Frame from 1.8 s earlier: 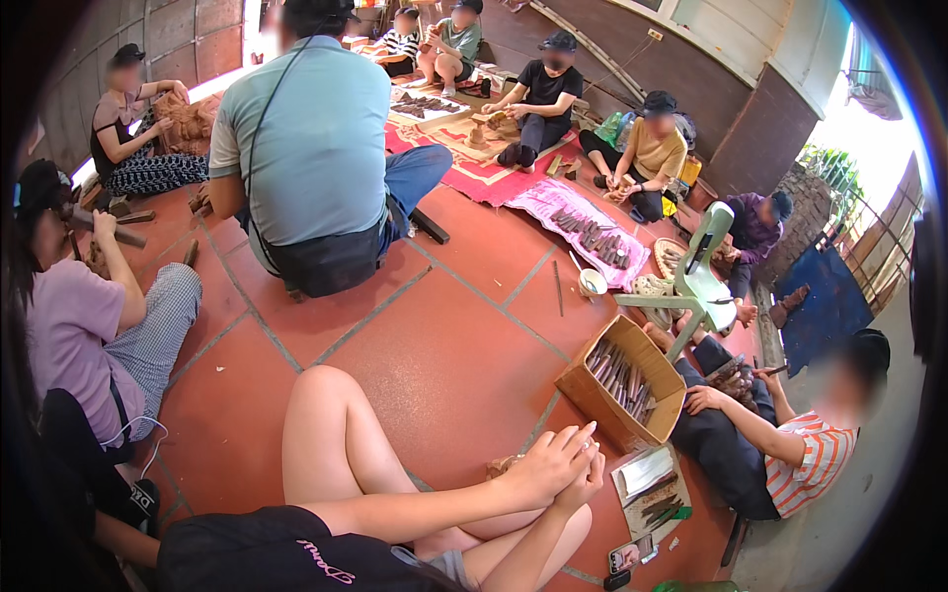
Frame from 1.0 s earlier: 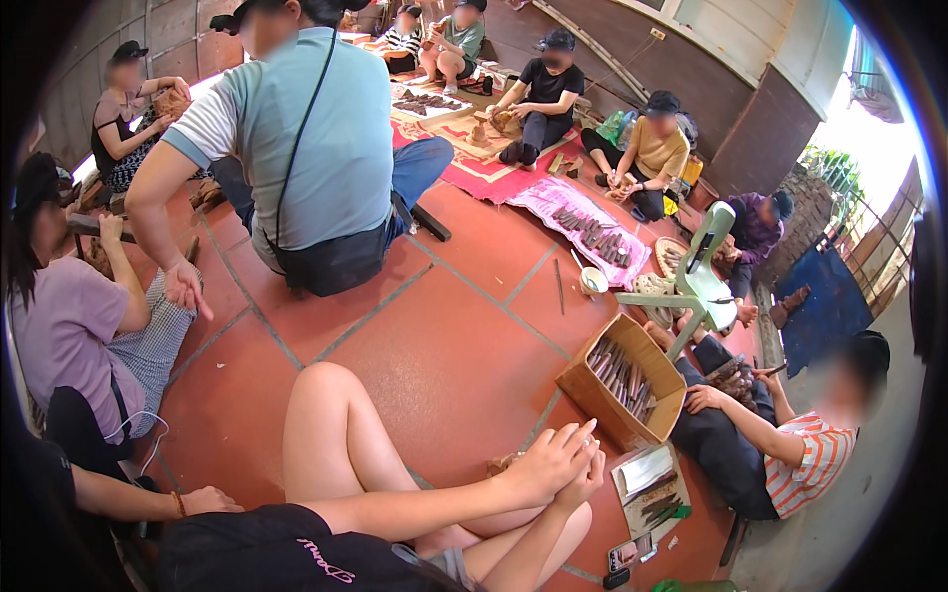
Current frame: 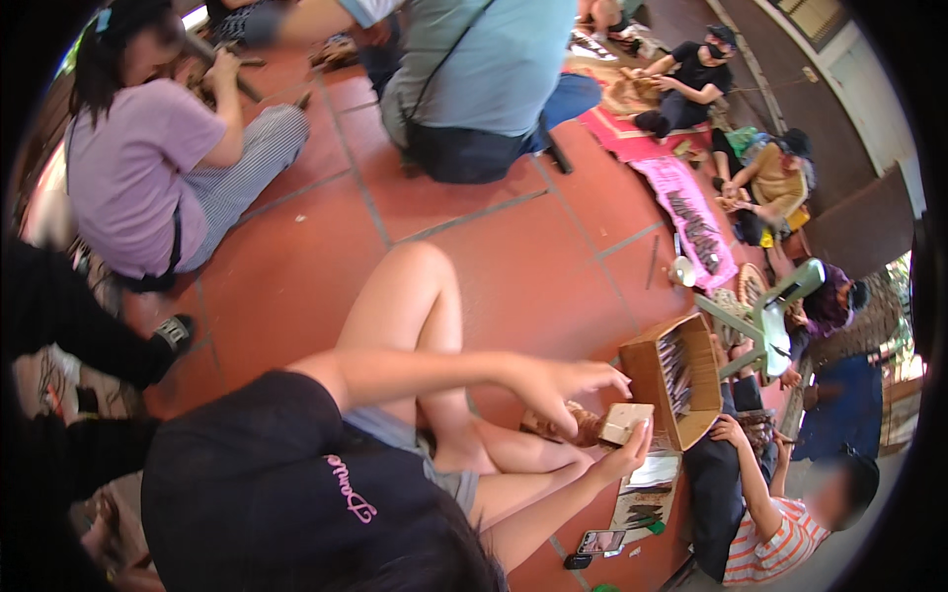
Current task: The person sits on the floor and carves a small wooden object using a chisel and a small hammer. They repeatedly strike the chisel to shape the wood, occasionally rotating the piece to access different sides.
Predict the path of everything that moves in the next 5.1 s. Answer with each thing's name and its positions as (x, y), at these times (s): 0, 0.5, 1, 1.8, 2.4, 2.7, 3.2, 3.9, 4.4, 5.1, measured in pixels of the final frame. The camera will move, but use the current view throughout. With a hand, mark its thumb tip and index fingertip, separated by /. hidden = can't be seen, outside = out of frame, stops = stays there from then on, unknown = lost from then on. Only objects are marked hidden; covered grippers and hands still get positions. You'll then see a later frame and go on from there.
carved wooden figurine: (590, 425) (591, 428) (592, 430) (593, 431) (593, 429) (593, 430) (593, 429) (553, 422) (501, 412) (496, 413)
left hand: (574, 436)/(624, 395) (304, 433)/(318, 419) (285, 432)/(277, 407) (283, 424)/(277, 424) (289, 423)/(286, 427) (282, 412)/(273, 411) (286, 381)/(308, 398) (509, 432)/(530, 368) (496, 444)/(514, 371) (478, 411)/(486, 353)
right hand: (645, 427)/(647, 415) (654, 425)/(656, 417) (650, 429)/(655, 420) (650, 430)/(653, 420) (652, 427)/(654, 418) (657, 427)/(659, 418) (657, 423)/(660, 413) (595, 408)/(606, 397) (501, 417)/(522, 395) (531, 419)/(567, 406)

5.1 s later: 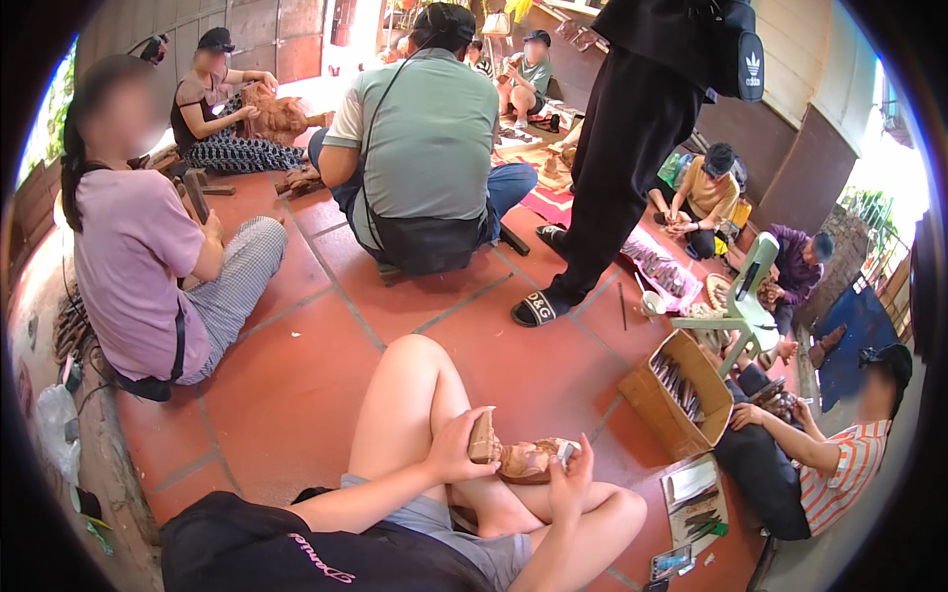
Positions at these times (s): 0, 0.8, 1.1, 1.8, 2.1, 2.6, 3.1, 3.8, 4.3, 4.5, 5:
carved wooden figurine: (517, 459) (518, 454) (524, 448) (538, 447) (536, 449) (522, 449) (519, 447) (536, 451) (532, 446) stops
folded piece of sandpaper: (566, 451) (545, 451) (546, 454) (511, 437) (496, 440) (482, 432) (473, 429) (498, 426) (496, 439) (499, 442) (508, 434)
left hand: (499, 463)/(490, 408) (502, 454)/(496, 398) (496, 446)/(494, 389) (493, 451)/(488, 389) (491, 453)/(487, 388) (485, 444)/(487, 388) (478, 441)/(479, 385) (487, 444)/(486, 390) (499, 452)/(492, 395) (503, 458)/(494, 397) (506, 460)/(497, 397)
right hand: (550, 461)/(579, 438) (541, 454)/(555, 440) (545, 454)/(559, 446) (506, 441)/(520, 432) (499, 443)/(506, 431) (662, 507)/(677, 510) (667, 528)/(695, 540) (487, 459)/(507, 425) (488, 465)/(507, 433) (491, 468)/(505, 435) (506, 459)/(517, 421)

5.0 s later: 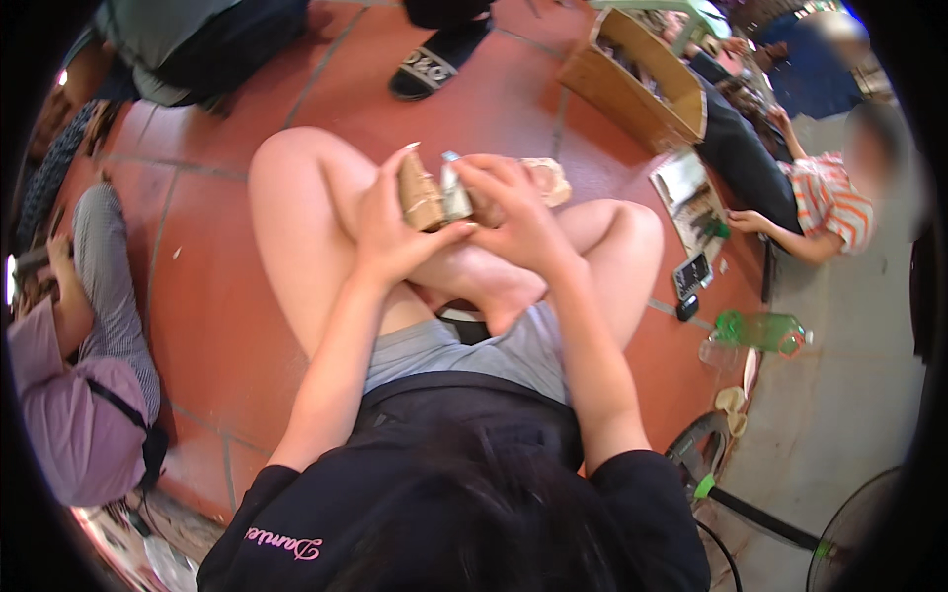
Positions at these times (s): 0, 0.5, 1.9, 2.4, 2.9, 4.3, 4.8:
left hand: (470, 229)/(413, 150) (458, 235)/(400, 150) (466, 235)/(400, 151) (470, 246)/(403, 153) (469, 250)/(400, 153) (461, 236)/(392, 153) (464, 234)/(397, 151)
right hand: (471, 228)/(458, 169) (454, 238)/(451, 185) (456, 225)/(451, 174) (460, 230)/(454, 181) (464, 223)/(457, 177) (461, 235)/(454, 181) (463, 234)/(456, 180)

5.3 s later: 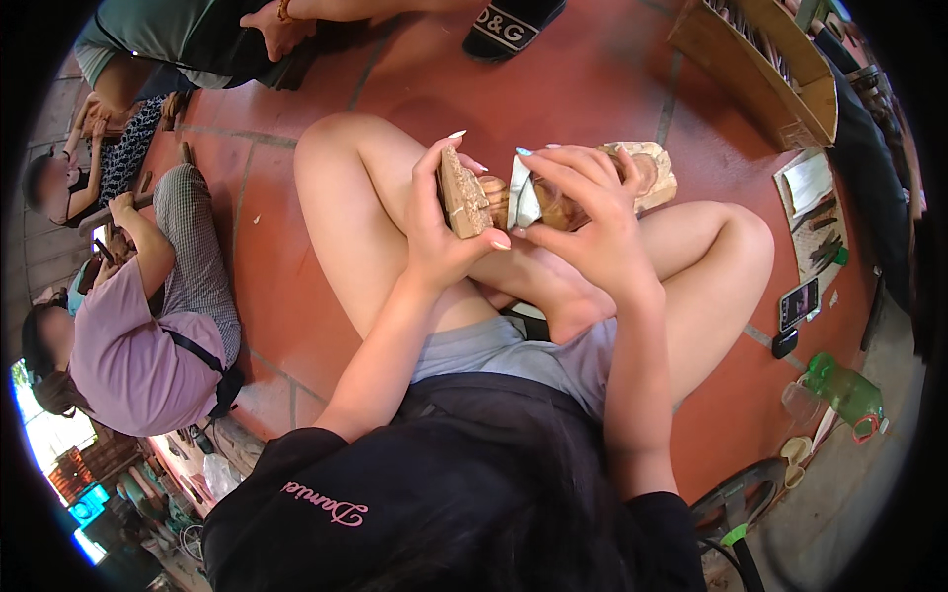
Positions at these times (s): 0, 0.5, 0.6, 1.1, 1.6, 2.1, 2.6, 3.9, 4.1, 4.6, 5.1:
carved wooden figurine: (554, 195) (553, 203) (552, 204) (552, 205) (549, 201) (546, 193) (548, 199) (578, 208) (576, 207) (578, 205) (583, 205)
folded piece of sandpaper: (521, 194) (517, 193) (518, 208) (515, 205) (512, 203) (500, 183) (504, 191) (527, 224) (525, 221) (617, 189) (661, 183)
right hand: (533, 239)/(528, 173) (528, 237)/(522, 168) (531, 245)/(520, 178) (529, 240)/(521, 175) (525, 243)/(515, 176) (512, 227)/(503, 161) (521, 232)/(509, 164) (554, 245)/(527, 197) (553, 237)/(524, 194) (613, 220)/(627, 156) (689, 174)/(641, 179)

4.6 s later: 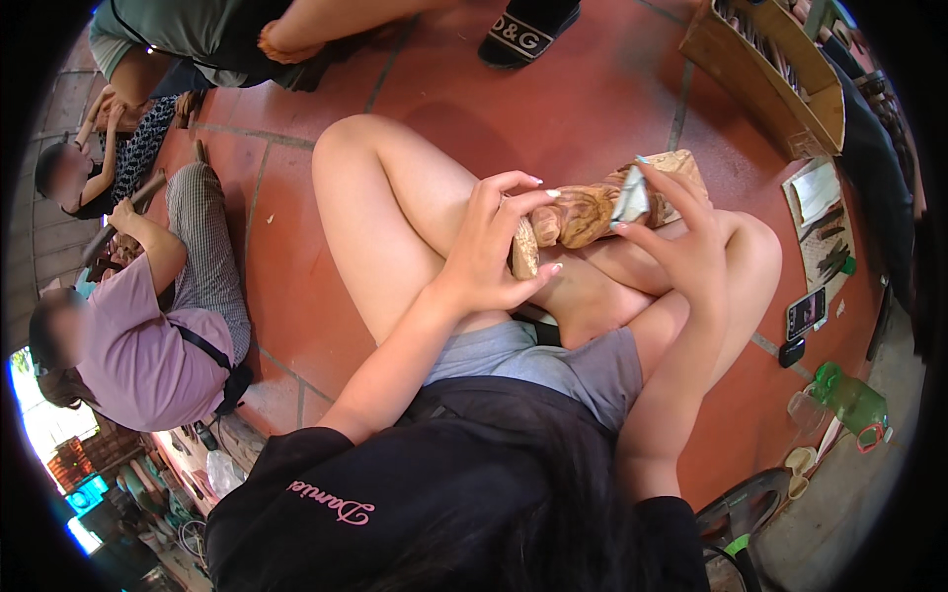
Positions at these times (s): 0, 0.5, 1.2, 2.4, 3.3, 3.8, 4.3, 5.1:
folded piece of sandpaper: (631, 197) (674, 191) (570, 226) (537, 204) (542, 186) (529, 200) (543, 240) (570, 209)
left hand: (548, 264)/(546, 195) (557, 276)/(529, 171) (534, 274)/(507, 182) (544, 288)/(499, 168) (549, 292)/(481, 157) (542, 264)/(501, 171) (539, 270)/(514, 184) (534, 266)/(515, 182)
right hand: (626, 227)/(641, 164) (700, 182)/(654, 187) (572, 224)/(585, 239) (545, 220)/(565, 235) (545, 208)/(568, 226) (540, 206)/(558, 220) (553, 228)/(569, 242) (576, 200)/(592, 220)

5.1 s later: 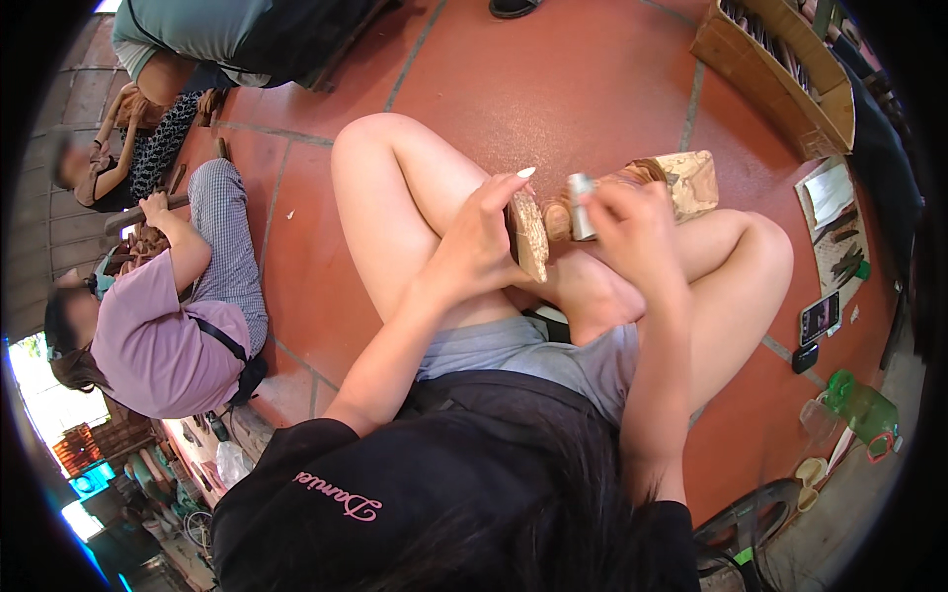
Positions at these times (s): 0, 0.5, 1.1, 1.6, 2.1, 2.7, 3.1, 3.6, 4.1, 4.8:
carved wooden figurine: (610, 198) (602, 187) (603, 188) (601, 189) (611, 190) (599, 196) (611, 182) (588, 172) stops
folded piece of sandpaper: (581, 206) (562, 212) (539, 201) (532, 203) (531, 164) (612, 203) (593, 202) (530, 170) (526, 181) (550, 170)
left hand: (546, 262)/(527, 178) (530, 258)/(524, 170) (529, 246)/(521, 173) (525, 245)/(523, 178) (527, 247)/(525, 180) (547, 255)/(515, 166) (521, 220)/(538, 159) (520, 216)/(509, 146) (513, 211)/(501, 143) (506, 222)/(496, 145)
right hand: (587, 197)/(602, 217) (565, 208)/(575, 224) (541, 195)/(556, 208) (539, 198)/(551, 215) (538, 183)/(550, 198) (614, 196)/(608, 207) (595, 201)/(595, 219) (531, 177)/(549, 203) (527, 187)/(546, 211) (545, 185)/(559, 204)

